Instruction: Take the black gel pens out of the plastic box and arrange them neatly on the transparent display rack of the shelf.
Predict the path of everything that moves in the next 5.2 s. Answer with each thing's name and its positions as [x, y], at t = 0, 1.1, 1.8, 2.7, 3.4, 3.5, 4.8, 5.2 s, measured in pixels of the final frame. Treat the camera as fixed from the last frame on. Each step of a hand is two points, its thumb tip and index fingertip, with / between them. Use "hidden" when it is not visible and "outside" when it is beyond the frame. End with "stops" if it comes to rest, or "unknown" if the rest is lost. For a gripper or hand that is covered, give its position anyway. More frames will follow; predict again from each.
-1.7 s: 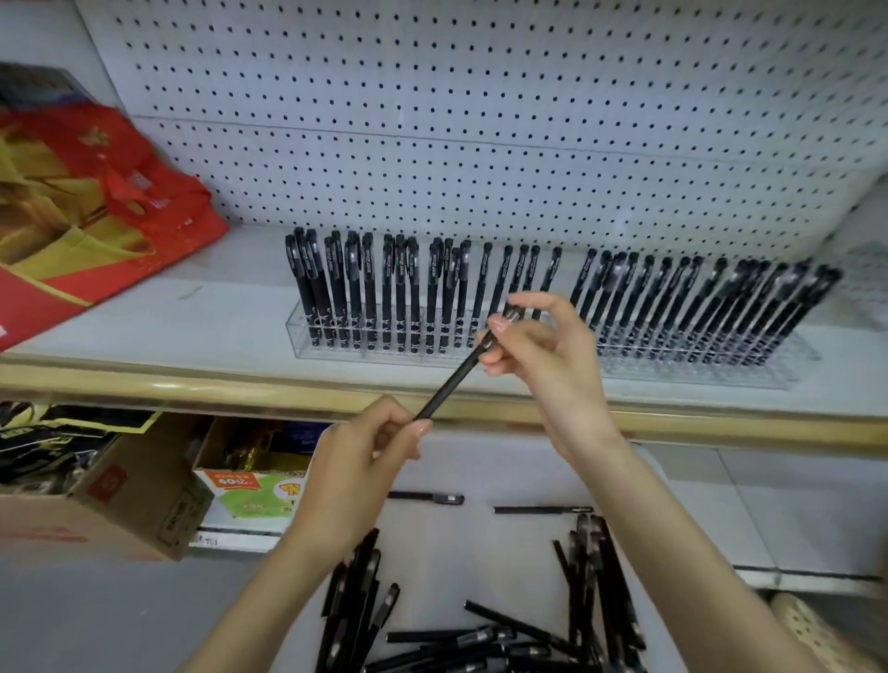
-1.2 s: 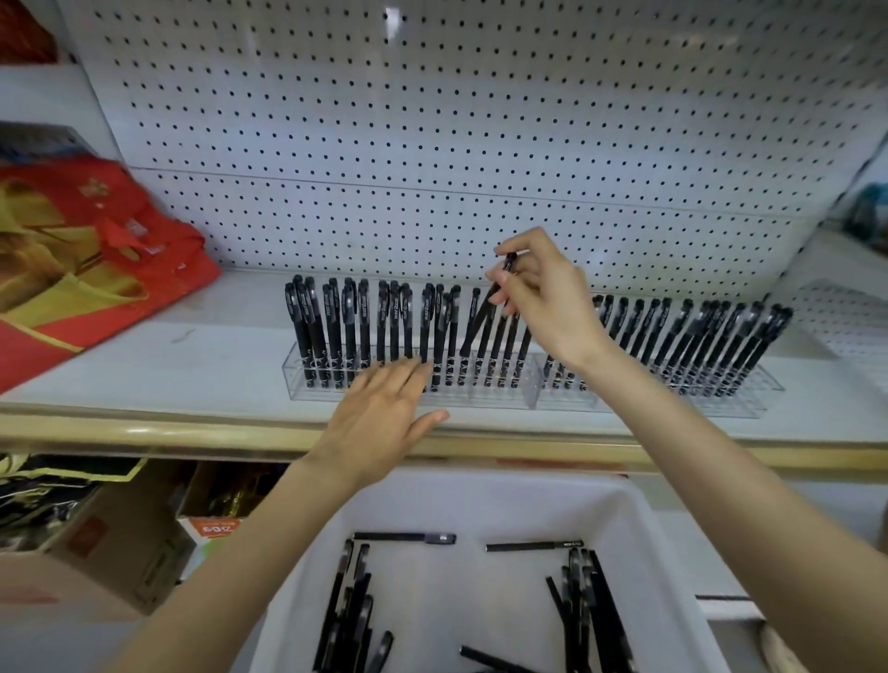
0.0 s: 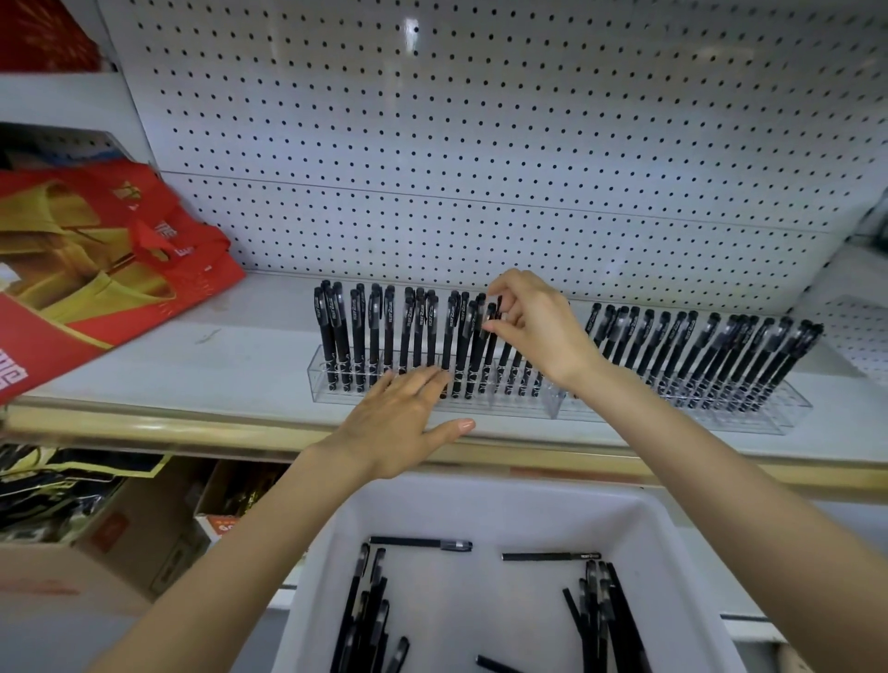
black gel pen: hidden outside outside [445, 457] [523, 310] [517, 314] hidden hidden
left hand: [471, 421]/[451, 362] [329, 599]/[320, 555] [334, 598]/[326, 561] [406, 501]/[423, 501] [459, 400]/[448, 358] [457, 404]/[447, 363] [420, 480]/[414, 427] [455, 518]/[443, 462]
right hand: [484, 322]/[488, 295] [354, 651]/[380, 601] [353, 646]/[363, 630] [475, 432]/[472, 405] [536, 279]/[544, 261] [532, 283]/[540, 267] [509, 376]/[506, 356] [496, 605]/[492, 583]

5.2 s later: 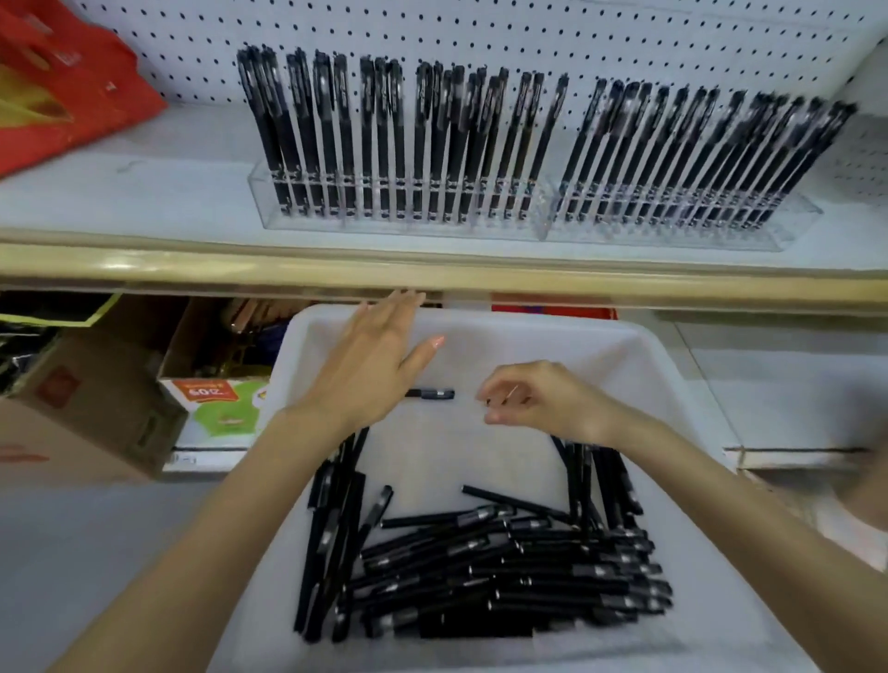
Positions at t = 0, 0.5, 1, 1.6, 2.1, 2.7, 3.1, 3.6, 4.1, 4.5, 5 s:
black gel pen: [430, 533] [431, 553] [437, 533] [502, 427] [558, 191] [532, 83] [508, 114] [498, 136] hidden hidden hidden
left hand: [437, 334]/[421, 285] [473, 356]/[460, 308] [464, 371]/[460, 321] [448, 338]/[460, 316] [487, 234]/[491, 202] [474, 214]/[470, 171] [478, 221]/[470, 171] [476, 222]/[468, 171] [487, 262]/[482, 209] [472, 359]/[462, 320] [472, 372]/[463, 321]
right hand: [482, 420]/[478, 404] [480, 548]/[482, 522] [477, 499]/[486, 493] [530, 390]/[527, 374] [575, 129]/[580, 135] [534, 22]/outside [503, 63]/[536, 49] [500, 105]/[506, 78] [518, 160]/[511, 124] [501, 362]/[497, 339] [513, 442]/[511, 408]

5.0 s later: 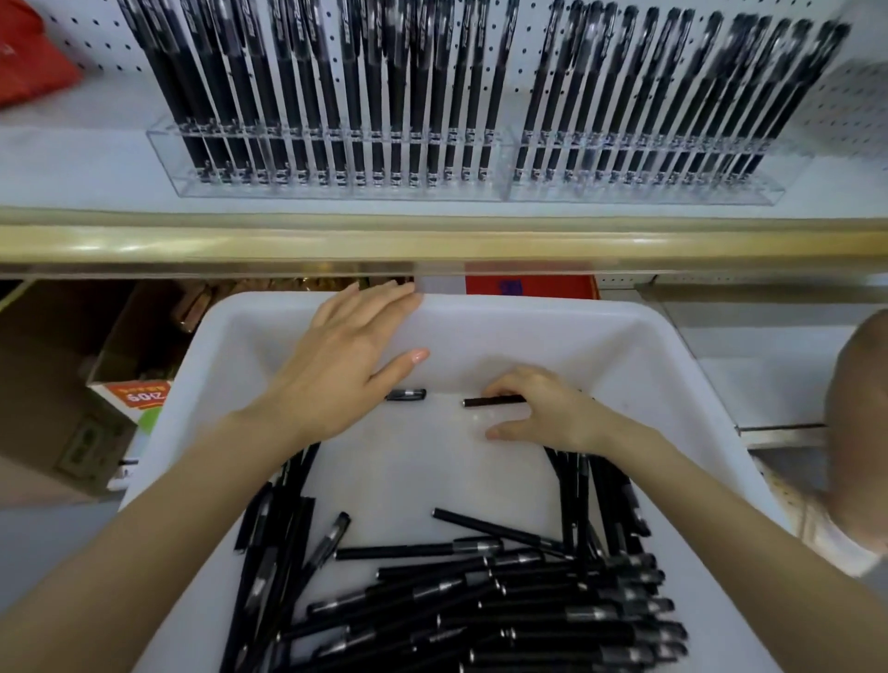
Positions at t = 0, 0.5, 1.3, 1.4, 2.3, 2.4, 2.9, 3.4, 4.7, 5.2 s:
black gel pen: [502, 400] [491, 425] [458, 431] [449, 438] [461, 406] [484, 369] [567, 36] [495, 9] [463, 78] [480, 78]
left hand: [425, 349]/[417, 294] [425, 343]/[417, 296] [424, 339]/[418, 293] [424, 339]/[418, 292] [402, 295]/[417, 273] [387, 253]/[412, 239] [449, 140]/[447, 106] [453, 155]/[444, 134] [450, 148]/[441, 151] [444, 164]/[441, 165]
right hand: [485, 431]/[483, 394] [468, 438]/[474, 431] [480, 433]/[485, 424] [471, 435]/[474, 424] [503, 396]/[508, 385] [511, 360]/[515, 347] outside outside [447, 39]/outside [471, 49]/outside

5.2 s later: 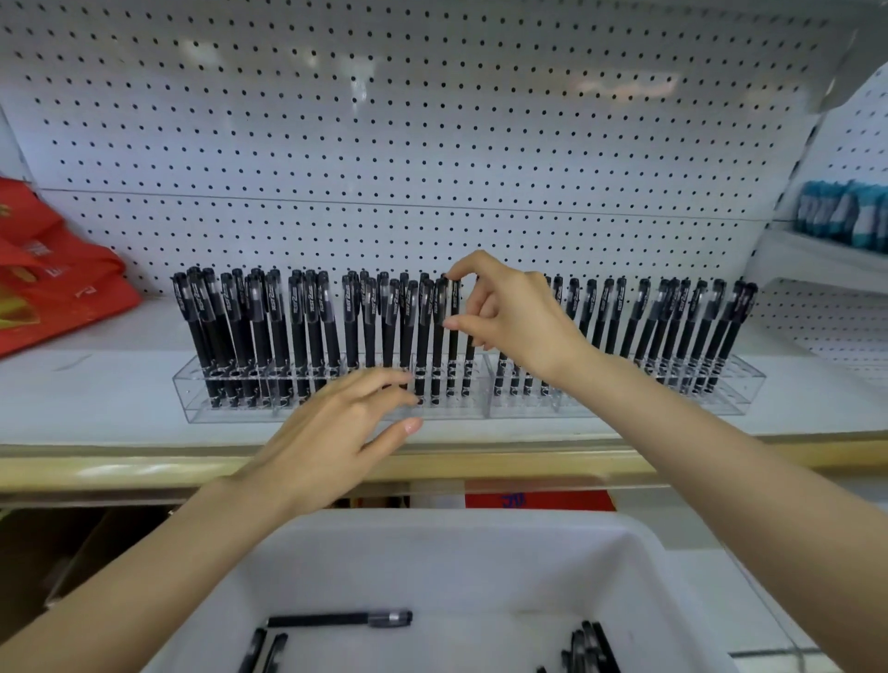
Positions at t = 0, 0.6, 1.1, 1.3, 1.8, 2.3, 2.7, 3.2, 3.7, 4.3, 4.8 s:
black gel pen: [340, 619] [340, 619] [345, 630] [359, 648] [364, 643] [444, 454] [482, 299] [467, 294] [454, 332] stops
left hand: [419, 418]/[423, 399] [374, 517]/[384, 477] [346, 570]/[355, 510] [346, 575]/[355, 512] [343, 563]/[353, 508] [382, 404]/[396, 376] [419, 400]/[425, 362] [428, 429]/[430, 365] [435, 429]/[436, 365] [435, 429]/[438, 370] [434, 430]/[437, 372]
right hand: [444, 319]/[446, 278] [390, 616]/[393, 583] [371, 670]/[373, 615] outside/[386, 641] [411, 633]/[412, 624] [480, 450]/[468, 422] [502, 249]/[513, 232] [459, 252]/[478, 229] [452, 288]/[465, 274] [459, 308]/[455, 287] [451, 310]/[451, 260]

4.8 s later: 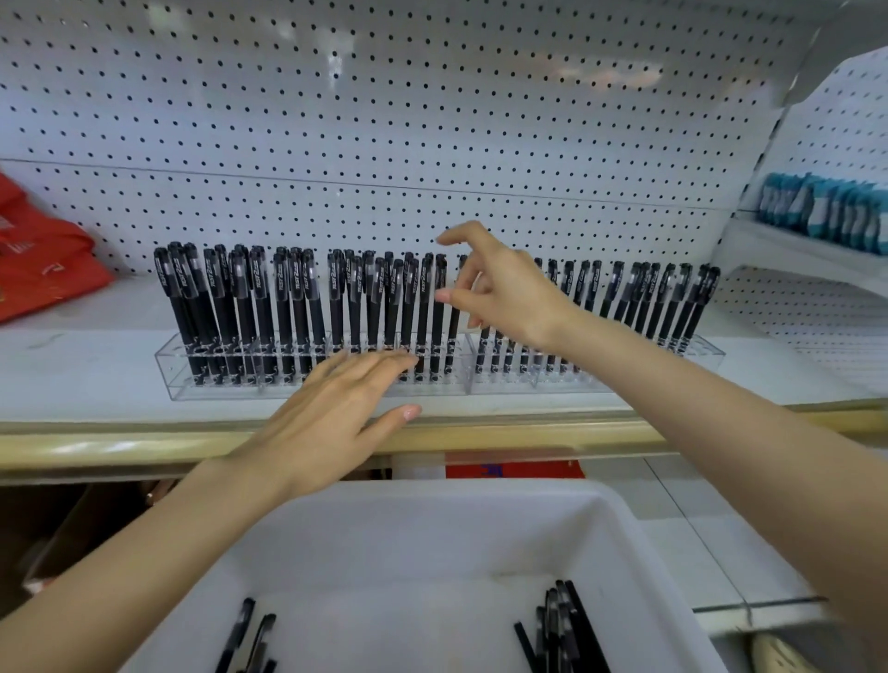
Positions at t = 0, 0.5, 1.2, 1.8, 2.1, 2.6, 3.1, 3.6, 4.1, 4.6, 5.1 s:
black gel pen: outside outside outside outside outside outside outside [452, 507] [447, 345] [478, 281] [456, 319]
left hand: [420, 402]/[422, 349] [431, 546]/[440, 472] [429, 584]/[424, 498] [423, 584]/[411, 512] [423, 586]/[411, 513] [422, 585]/[411, 517] [403, 558]/[417, 509] [433, 509]/[426, 514] [398, 412]/[419, 422] [418, 377]/[411, 320] [419, 406]/[403, 357]
right hand: [436, 288]/[436, 240] [451, 587]/[443, 541] outside outside outside outside outside [457, 530]/[444, 525] [466, 300]/[468, 309] [486, 232]/[501, 217] [466, 266]/[464, 266]

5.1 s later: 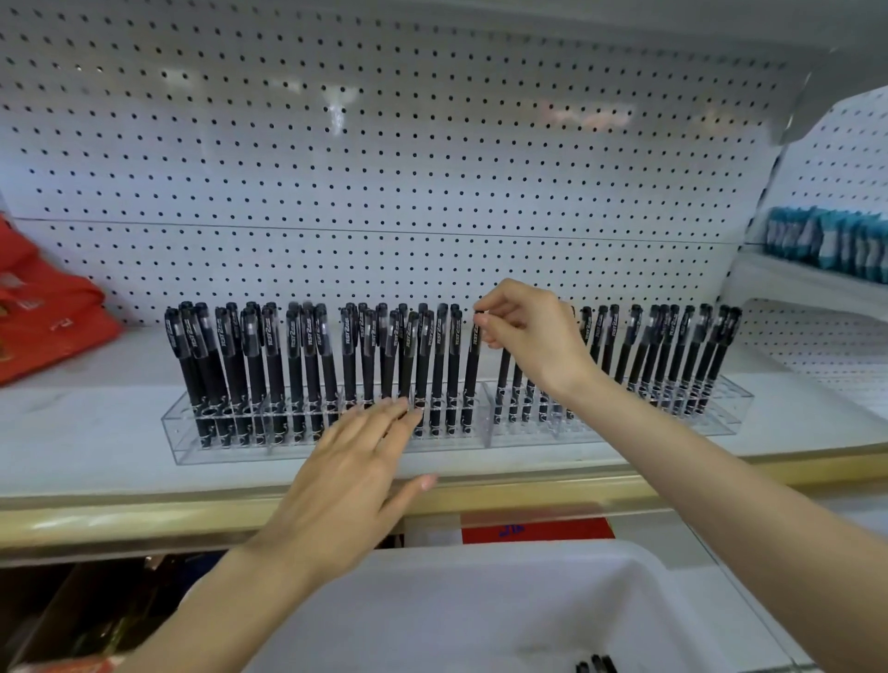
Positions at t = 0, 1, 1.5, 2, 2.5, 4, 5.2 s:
black gel pen: hidden outside outside outside outside [535, 336] [523, 371]
left hand: [440, 469]/[418, 411] [345, 624]/[340, 516] outside/[167, 620] outside/[191, 644] outside/[186, 618] [504, 420]/[496, 380] [463, 521]/[453, 473]
right hand: [481, 315]/[479, 315] [429, 574]/[408, 552] outside outside outside [541, 294]/[563, 281] [512, 472]/[500, 447]

